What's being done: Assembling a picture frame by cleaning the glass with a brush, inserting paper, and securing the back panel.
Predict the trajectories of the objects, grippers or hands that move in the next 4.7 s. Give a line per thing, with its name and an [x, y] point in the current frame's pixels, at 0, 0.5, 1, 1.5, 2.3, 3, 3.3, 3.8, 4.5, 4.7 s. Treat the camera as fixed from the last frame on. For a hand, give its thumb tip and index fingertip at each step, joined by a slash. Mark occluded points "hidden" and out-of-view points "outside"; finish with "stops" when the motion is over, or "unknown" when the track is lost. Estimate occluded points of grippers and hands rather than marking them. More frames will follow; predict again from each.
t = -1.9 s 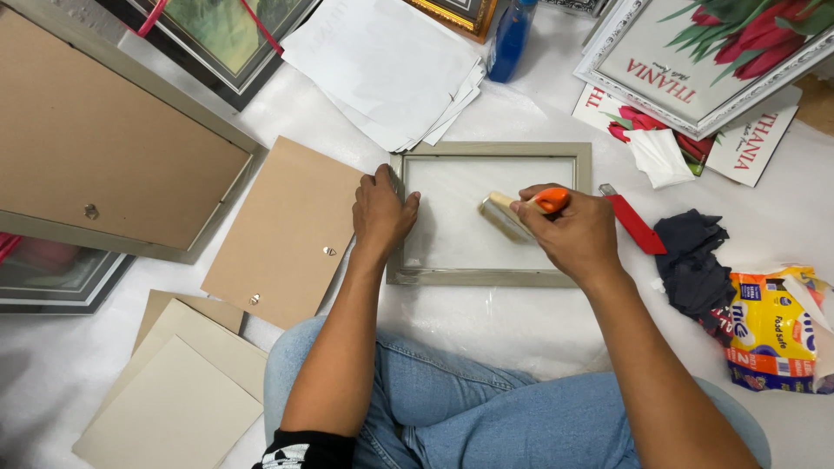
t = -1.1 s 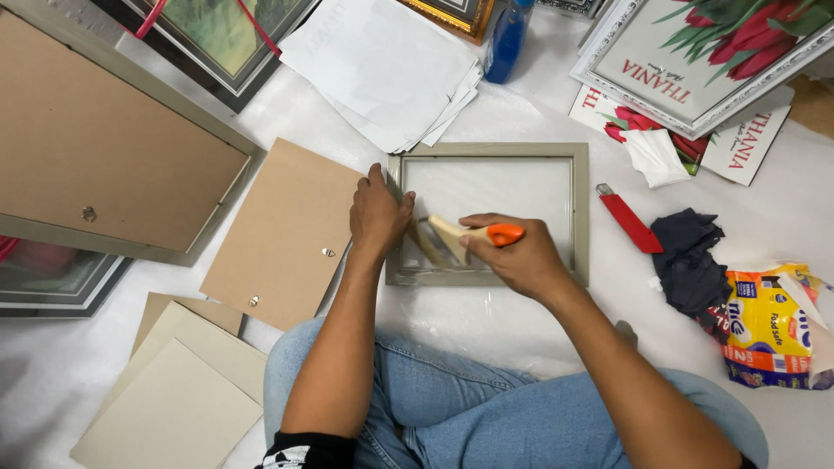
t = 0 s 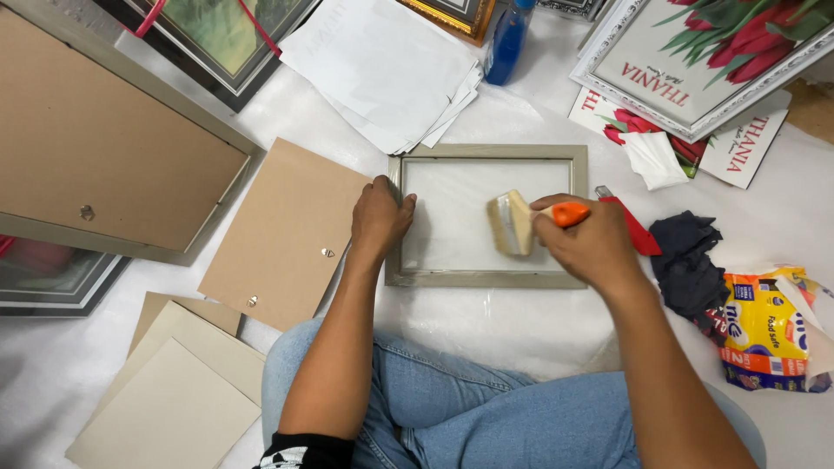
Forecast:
paintbrush with orange-tipped handle: [529, 220] [571, 203] [550, 217] [596, 191] [532, 204] [539, 221] [540, 224] [485, 221] [551, 190] [551, 193]
right hand: [544, 229]/[535, 213] [567, 217]/[567, 213] [563, 215]/[559, 209] [604, 195]/[595, 188] [551, 196]/[544, 191] [565, 193]/[567, 184] [560, 196]/[586, 202] [506, 201]/[509, 207] [581, 187]/[574, 178] [560, 193]/[558, 184]

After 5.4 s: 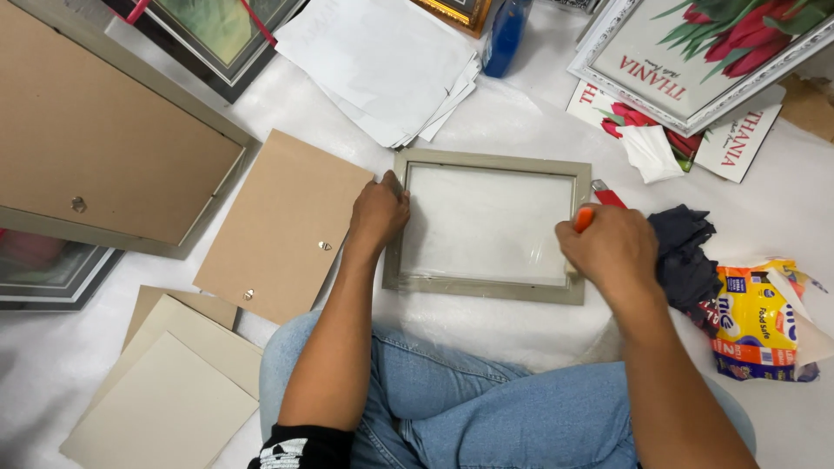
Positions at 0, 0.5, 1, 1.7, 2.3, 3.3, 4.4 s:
paintbrush with orange-tipped handle: [579, 225] [515, 220] [450, 240] [553, 237] [491, 211] [450, 233] [464, 234]
left hand: [405, 196]/[391, 179] [400, 199]/[393, 180] [399, 209]/[391, 178] [396, 209]/[391, 180] [395, 213]/[388, 181] [401, 213]/[387, 179] [393, 211]/[388, 180]
right hand: [572, 235]/[580, 244] [514, 223]/[511, 217] [465, 247]/[456, 230] [561, 227]/[558, 227] [502, 216]/[493, 203] [467, 238]/[455, 219] [483, 244]/[471, 226]

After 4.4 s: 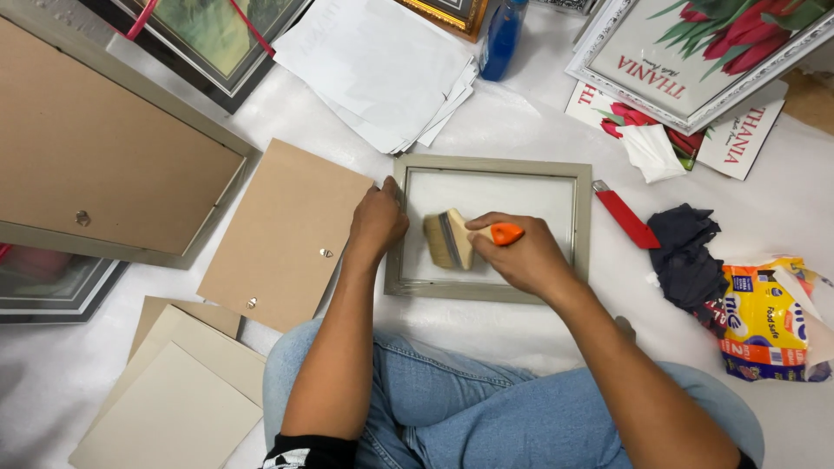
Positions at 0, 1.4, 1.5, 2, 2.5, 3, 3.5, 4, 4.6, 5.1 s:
paintbrush with orange-tipped handle: [463, 238] [569, 220] [530, 214] [461, 249] [573, 253] [606, 187] [491, 207] [452, 203] [573, 189] [526, 207]
right hand: [482, 248]/[470, 230] [580, 215]/[576, 203] [543, 218]/[535, 200] [481, 241]/[473, 235] [578, 235]/[583, 239] [620, 172]/[612, 192] [507, 213]/[496, 200] [476, 198]/[467, 190] [592, 183]/[589, 185] [519, 217]/[520, 215]

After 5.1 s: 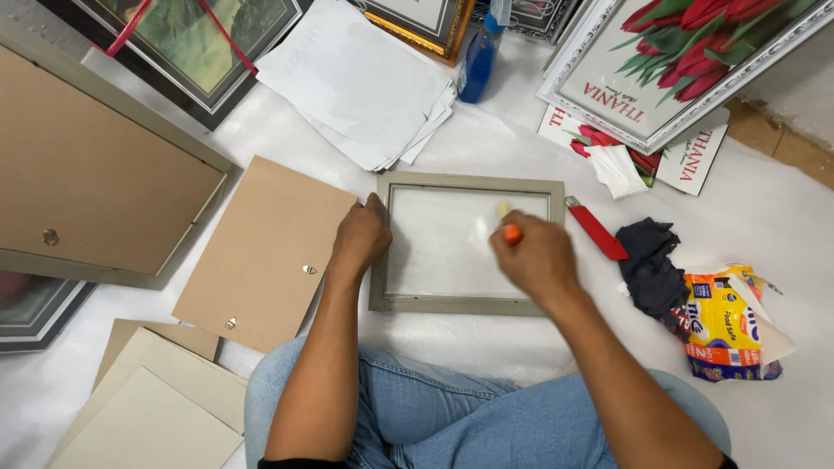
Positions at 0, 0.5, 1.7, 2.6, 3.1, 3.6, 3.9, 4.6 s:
paintbrush with orange-tipped handle: [508, 224] [432, 260] [531, 215] [532, 223] [480, 237] [544, 211] [468, 241] [505, 232]
right hand: [503, 234]/[503, 232] [451, 267]/[440, 253] [520, 226]/[527, 228] [533, 236]/[529, 231] [476, 253]/[474, 246] [544, 212]/[544, 212] [481, 251]/[471, 239] [500, 243]/[506, 245]

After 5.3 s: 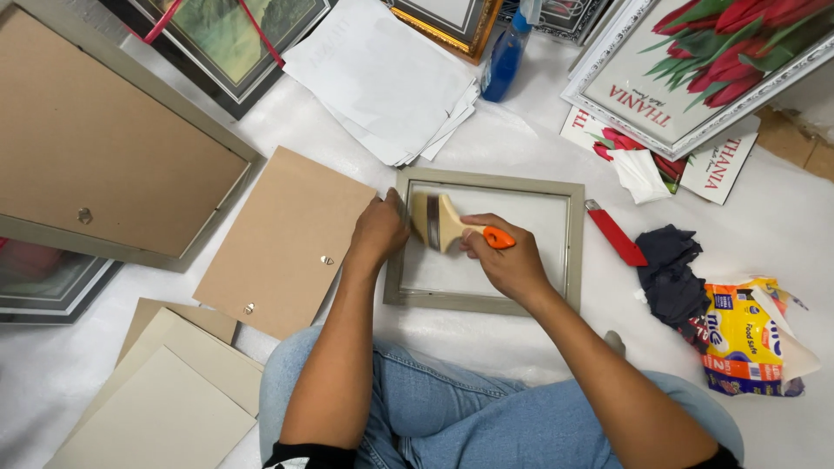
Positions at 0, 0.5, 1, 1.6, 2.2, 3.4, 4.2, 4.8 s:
paintbrush with orange-tipped handle: [451, 225] [477, 227] [546, 229] [601, 238] [624, 244] [667, 282] stops
left hand: [396, 228]/[388, 196] [394, 227]/[390, 195] [395, 227]/[390, 195] [390, 224]/[392, 193] [393, 223]/[395, 195] [407, 196]/[401, 182] [411, 165]/[409, 136] [413, 156]/[405, 160]
right hand: [466, 236]/[461, 221] [492, 233]/[482, 221] [563, 222]/[559, 223] [606, 214]/[626, 232] [604, 236]/[621, 229] [523, 245]/[525, 221] stops

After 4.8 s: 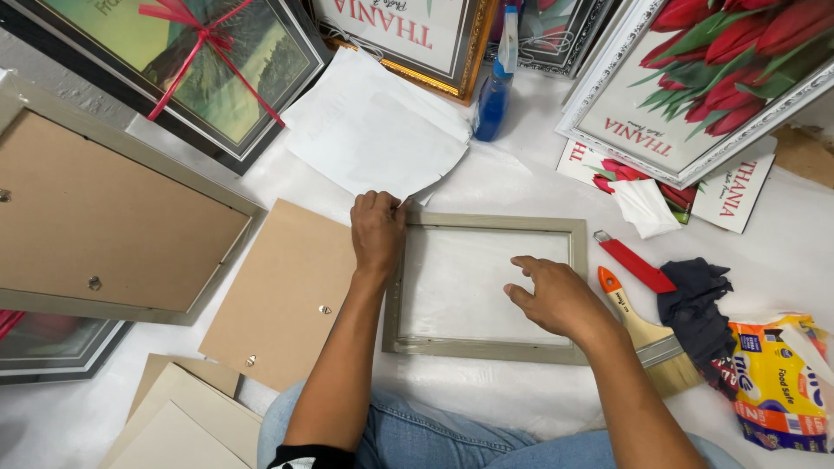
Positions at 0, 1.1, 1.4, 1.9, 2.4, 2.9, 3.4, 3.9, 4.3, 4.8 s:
white paper sheet: [375, 130] [447, 184] [457, 188] [438, 186] [438, 184] [481, 199] [503, 205] [512, 218] [490, 281] [495, 282]
left hand: [405, 204]/[398, 209] [485, 236]/[498, 231] [494, 242]/[505, 238] [473, 231]/[486, 222] [473, 231]/[488, 224] [527, 267]/[526, 254] [421, 216]/[398, 211] [409, 255]/[403, 253] [399, 277]/[379, 262] [407, 278]/[384, 262]
right hand: [518, 293]/[520, 267] [528, 256]/[513, 194] [531, 251]/[523, 202] [606, 234]/[684, 211] [588, 229]/[656, 210] [534, 229]/[534, 223] [554, 244]/[569, 231] [585, 252]/[583, 236] [570, 273]/[574, 269] [577, 289]/[581, 278]

